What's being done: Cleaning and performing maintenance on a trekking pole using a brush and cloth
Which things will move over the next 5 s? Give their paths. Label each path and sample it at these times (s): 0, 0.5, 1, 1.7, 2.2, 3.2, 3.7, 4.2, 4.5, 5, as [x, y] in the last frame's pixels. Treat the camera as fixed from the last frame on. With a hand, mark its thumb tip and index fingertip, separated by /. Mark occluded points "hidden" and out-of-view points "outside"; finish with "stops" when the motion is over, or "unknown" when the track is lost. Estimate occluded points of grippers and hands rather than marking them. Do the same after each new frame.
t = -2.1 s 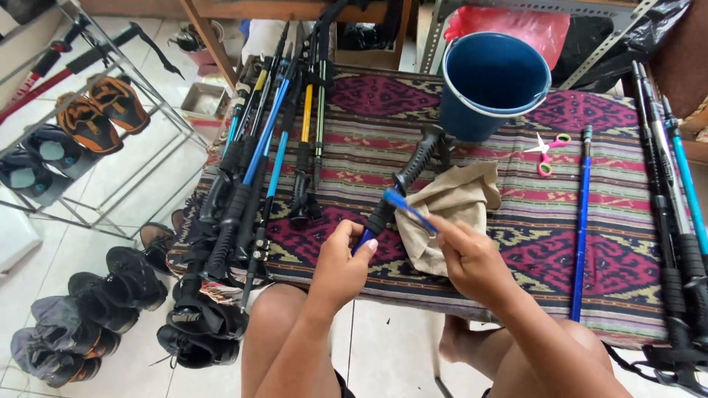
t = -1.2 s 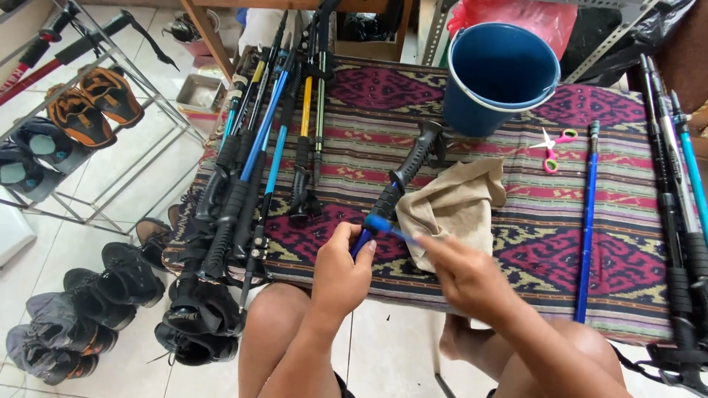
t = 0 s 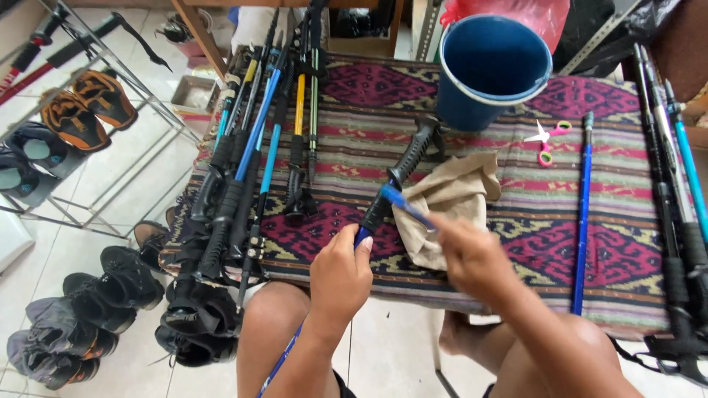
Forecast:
blue trekking pole with black grip: [373, 218] [375, 212] [371, 217] [372, 216] [380, 204] [374, 215] [378, 220] [382, 220] [386, 217] [389, 220]
blue toothbrush: [413, 211] [391, 240] [418, 206] [416, 205] [396, 228] [478, 152] [500, 118] [517, 90] [520, 122] [427, 222]
left hand: [366, 239]/[359, 229] [365, 240]/[363, 233] [366, 244]/[358, 239] [366, 242]/[360, 236] [365, 249]/[355, 240] [363, 249]/[356, 241] [367, 250]/[360, 240] [370, 249]/[365, 241] [372, 247]/[368, 241] [386, 243]/[378, 237]
right hand: [441, 236]/[421, 215] [423, 260]/[399, 241] [443, 230]/[425, 205] [439, 229]/[422, 209] [423, 249]/[402, 227] [496, 184]/[497, 169] [504, 86]/[504, 89] [539, 113]/[534, 99] [521, 146]/[518, 135] [442, 245]/[432, 226]

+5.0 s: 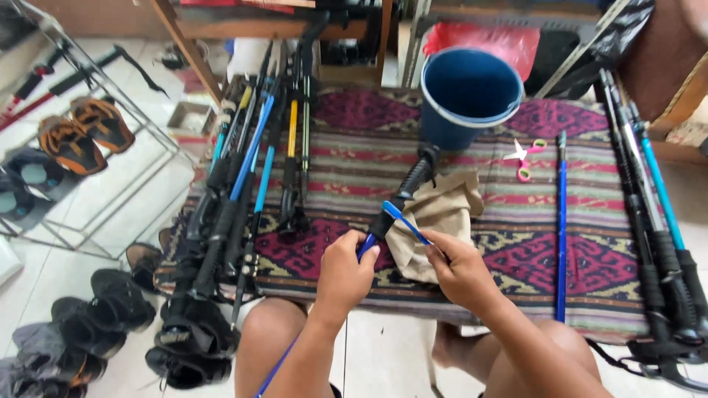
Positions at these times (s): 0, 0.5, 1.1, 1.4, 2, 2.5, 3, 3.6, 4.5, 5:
blue trekking pole with black grip: [378, 228] [369, 223] [368, 222] [371, 219] [364, 227] [364, 220] [366, 214] [365, 222] [411, 376] outside
blue toothbrush: [414, 229] [401, 231] [399, 233] [408, 218] [396, 237] [403, 217] [383, 245] [402, 223] [452, 381] outside
left hand: [376, 250]/[368, 244] [369, 244]/[364, 238] [365, 241]/[357, 236] [365, 241]/[360, 237] [366, 244]/[355, 230] [357, 246]/[352, 239] [354, 242]/[353, 239] [353, 243]/[356, 246] outside outside
right hand: [428, 250]/[419, 233] [422, 253]/[408, 237] [415, 255]/[403, 241] [423, 239]/[413, 224] [414, 258]/[400, 243] [417, 238]/[408, 224] [399, 264]/[386, 250] [417, 245]/[406, 230] outside/[463, 383] outside

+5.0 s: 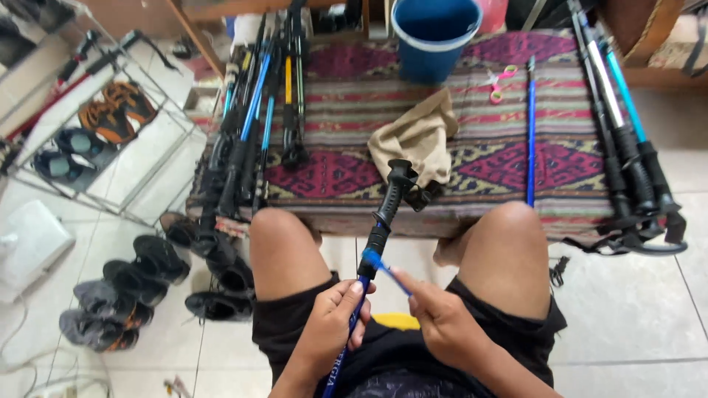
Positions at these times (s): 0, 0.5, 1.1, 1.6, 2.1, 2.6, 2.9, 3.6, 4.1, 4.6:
blue trekking pole with black grip: [372, 249] [360, 279] [361, 284] [360, 280] [370, 277] [371, 274] [365, 279] [360, 277] [365, 278] [360, 282]
blue toothbrush: [391, 273] [392, 262] [375, 282] [395, 294] [393, 295] [389, 292] [398, 294] [391, 291] [394, 294] [410, 283]
left hand: [355, 285]/[374, 291] [355, 311]/[361, 307] [359, 315]/[361, 312] [352, 311]/[362, 307] [357, 314]/[371, 315] [366, 321]/[365, 315] [359, 317]/[367, 314] [360, 320]/[366, 313] [356, 314]/[364, 311] [357, 320]/[356, 311]
right hand: [415, 308]/[393, 275] [431, 293]/[400, 263] [405, 307]/[377, 279] [435, 320]/[405, 292] [424, 321]/[399, 294] [418, 316]/[392, 290] [426, 319]/[402, 295] [418, 314]/[393, 289] [418, 318]/[397, 295] [433, 305]/[416, 287]

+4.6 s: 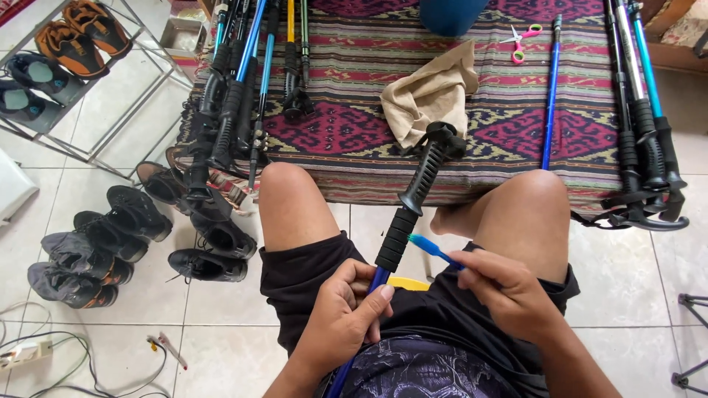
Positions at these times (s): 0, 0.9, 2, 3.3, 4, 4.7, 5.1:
blue toothbrush: [441, 254] [439, 257] [431, 259] [424, 250] [437, 256] [421, 233] [422, 236]
right hand: [466, 279]/[449, 259] [461, 279]/[447, 264] [449, 279]/[435, 266] [443, 270]/[429, 258] [455, 275]/[442, 264] [445, 252]/[431, 240] [444, 256]/[430, 242]

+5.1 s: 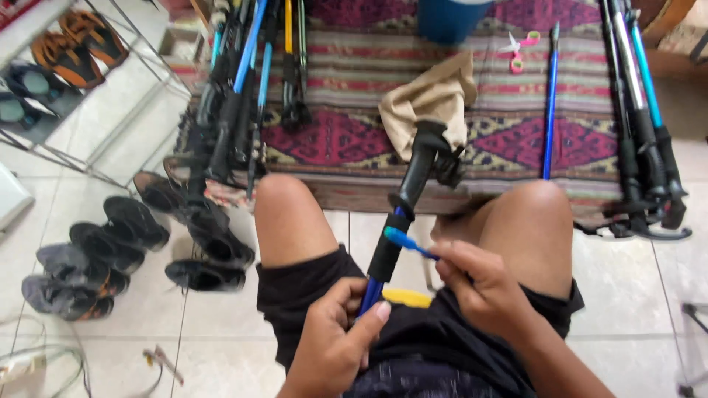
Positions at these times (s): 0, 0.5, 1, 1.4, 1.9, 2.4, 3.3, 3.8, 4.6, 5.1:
blue toothbrush: [419, 250] [417, 254] [420, 248] [421, 248] [426, 250] [437, 256] [437, 258] [436, 244] [419, 246] [428, 240]
left hand: [383, 312]/[384, 301] [383, 303]/[400, 302] [385, 307]/[377, 291] [380, 300]/[384, 291] [389, 305]/[377, 285] [379, 301]/[385, 292] [381, 301]/[388, 294] [382, 304]/[380, 292] [384, 302]/[397, 303] [389, 308]/[389, 295]
right hand: [443, 270]/[428, 256] [441, 272]/[427, 263] [442, 265]/[429, 257] [441, 268]/[427, 256] [445, 268]/[430, 257] [456, 275]/[442, 265] [454, 275]/[441, 265] [459, 264]/[445, 251] [437, 261]/[425, 250] [445, 258]/[430, 247]

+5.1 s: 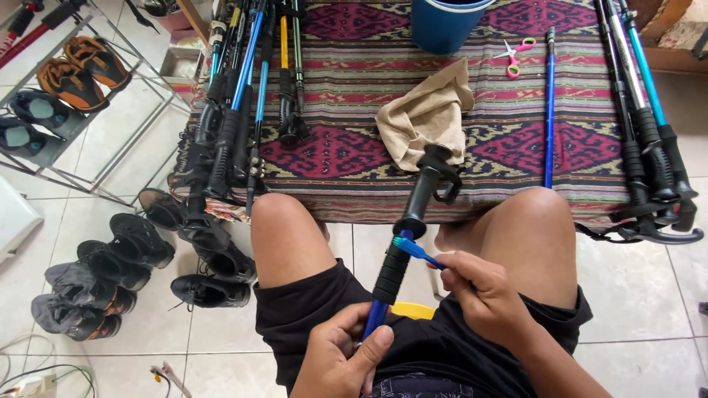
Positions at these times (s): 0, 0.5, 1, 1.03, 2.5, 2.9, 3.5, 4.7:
blue trekking pole with black grip: [388, 282] [383, 278] [382, 278] [383, 278] [383, 278] [385, 276] [387, 277] [340, 233]
blue toothbrush: [428, 258] [430, 261] [432, 263] [434, 262] [427, 260] [432, 260] [426, 254] [468, 122]
left hand: [388, 333]/[389, 317] [377, 324]/[379, 315] [370, 319]/[386, 315] [370, 319]/[385, 316] [376, 324]/[388, 314] [384, 327]/[379, 311] [376, 320]/[392, 315] [341, 278]/[336, 262]
right hand: [446, 277]/[431, 265] [449, 279]/[434, 267] [443, 277]/[427, 270] [446, 278]/[429, 271] [442, 279]/[428, 269] [444, 279]/[431, 271] [438, 274]/[421, 263] [478, 135]/[477, 137]

